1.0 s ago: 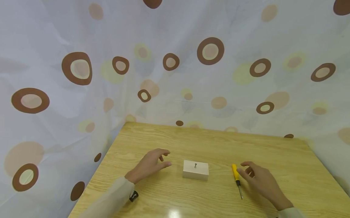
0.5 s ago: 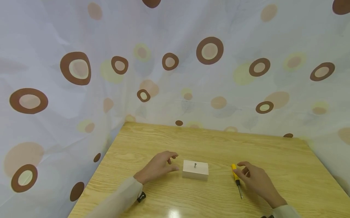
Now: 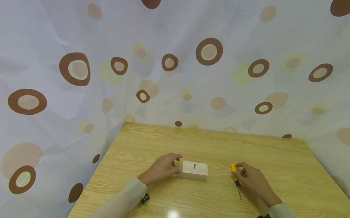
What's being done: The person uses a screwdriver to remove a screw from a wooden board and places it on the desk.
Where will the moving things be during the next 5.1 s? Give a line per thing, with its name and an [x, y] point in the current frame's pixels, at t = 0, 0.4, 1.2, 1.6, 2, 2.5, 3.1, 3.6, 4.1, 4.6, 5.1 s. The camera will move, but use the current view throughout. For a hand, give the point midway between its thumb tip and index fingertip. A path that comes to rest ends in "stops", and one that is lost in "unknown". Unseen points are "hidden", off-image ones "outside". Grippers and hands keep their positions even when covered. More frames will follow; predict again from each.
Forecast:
yellow-handled screwdriver: [236, 180] [237, 181] [238, 181] [237, 179] [236, 174] [232, 167] [226, 161] [219, 157] [211, 153] [204, 151] [201, 151]
right hand: [234, 166] [233, 166] [233, 164] [232, 161] [232, 156] [230, 149] [227, 144] [222, 141] [215, 139] [209, 138] [206, 139]

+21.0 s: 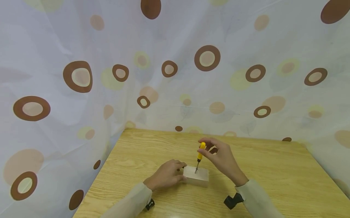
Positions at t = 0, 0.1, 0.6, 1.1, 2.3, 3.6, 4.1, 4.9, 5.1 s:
yellow-handled screwdriver: [200, 157] [199, 157] [200, 155] [207, 153] [233, 168] [249, 180] [248, 180] stops
left hand: [191, 169] [191, 169] [191, 169] [191, 169] [191, 169] [191, 169] [191, 169] [200, 167] [201, 167]
right hand: [202, 144] [202, 145] [204, 144] [210, 144] [233, 150] [246, 160] [244, 161] stops

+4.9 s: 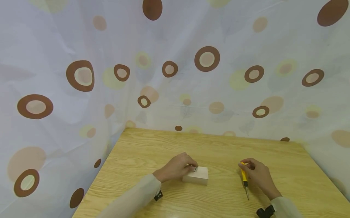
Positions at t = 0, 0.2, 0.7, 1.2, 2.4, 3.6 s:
small dark metal screw: [196, 169] [196, 169] hidden hidden [180, 170] [160, 174]
left hand: [199, 166] [200, 166] [201, 167] [200, 167] [186, 163] [168, 167]

